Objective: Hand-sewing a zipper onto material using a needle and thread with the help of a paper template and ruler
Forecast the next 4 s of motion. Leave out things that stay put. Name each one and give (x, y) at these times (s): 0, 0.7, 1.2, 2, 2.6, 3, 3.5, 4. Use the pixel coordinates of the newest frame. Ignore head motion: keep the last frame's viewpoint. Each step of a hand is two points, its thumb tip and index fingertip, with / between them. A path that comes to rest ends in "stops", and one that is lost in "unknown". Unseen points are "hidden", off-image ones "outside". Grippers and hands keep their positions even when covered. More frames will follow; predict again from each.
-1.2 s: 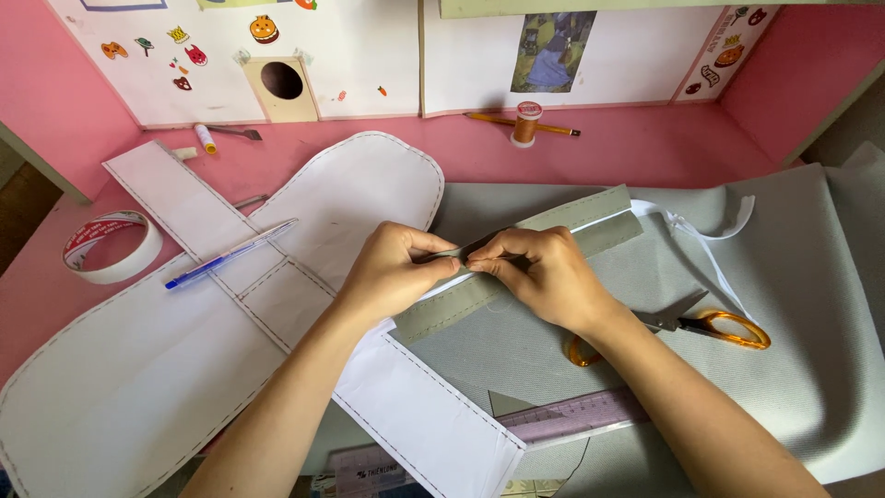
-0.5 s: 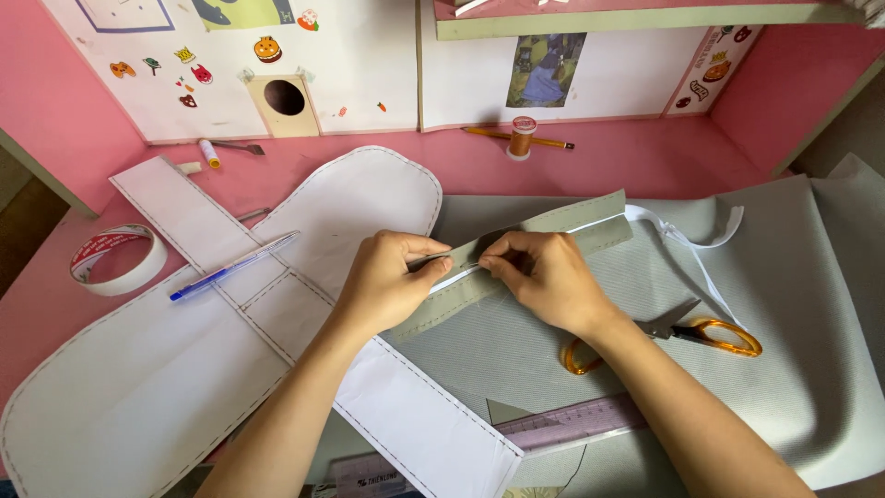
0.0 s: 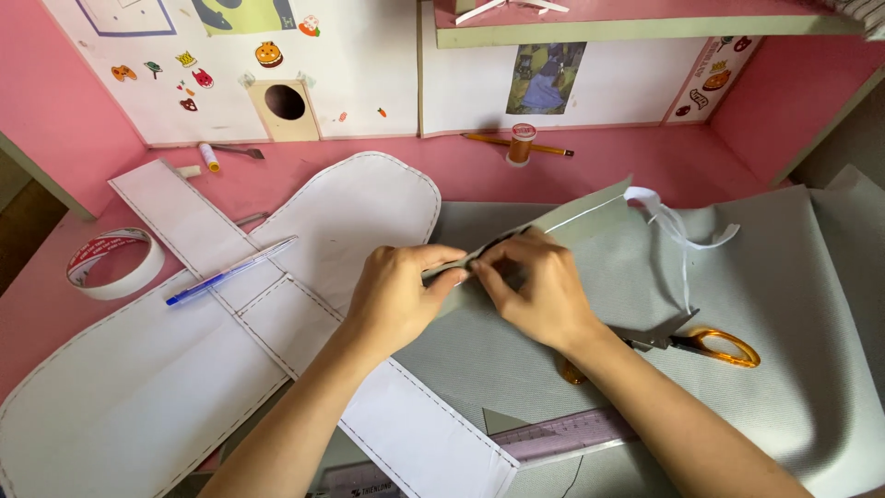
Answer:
grey fabric strip with white zipper and paper backing: (512, 246) (541, 277) (541, 291) (548, 297) (545, 304) stops
sewing needle with thread: (470, 263) (480, 282) (577, 204) (515, 219) (519, 219) (550, 205) (493, 248) (478, 282)
left hand: (455, 267)/(465, 254) (470, 287)/(463, 309) (476, 312)/(471, 321) (490, 304)/(490, 318) (453, 284)/(476, 260) (438, 324)/(441, 305) (432, 311)/(445, 309) (403, 321)/(413, 309)
right hand: (476, 267)/(482, 268) (480, 282)/(482, 283) (573, 196)/(566, 205) (517, 223)/(513, 232) (525, 222)/(519, 228) (554, 199)/(556, 194) (501, 246)/(489, 239) (485, 282)/(476, 284)

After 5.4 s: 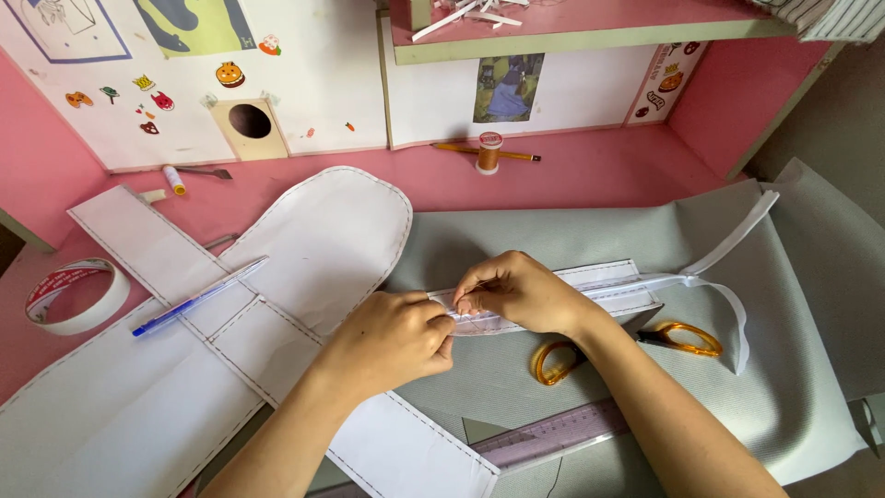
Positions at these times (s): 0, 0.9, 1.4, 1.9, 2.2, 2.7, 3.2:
grey fabric strip with white zipper and paper backing: (531, 299) (525, 300) (527, 299) (518, 293) (513, 277) stops
sewing needle with thread: (456, 306) (459, 304) (459, 291) (457, 291) (453, 293) (445, 296) (439, 297)
left hand: (441, 334)/(426, 345) (434, 315)/(434, 338) (445, 310)/(440, 322) (441, 304)/(435, 306) (431, 306)/(423, 319) (429, 302)/(419, 317) (432, 301)/(426, 314)
right hand: (458, 306)/(455, 305) (459, 305)/(457, 306) (459, 288)/(460, 295) (462, 281)/(461, 281) (471, 271)/(464, 271) (450, 294)/(446, 296) (444, 296)/(447, 296)

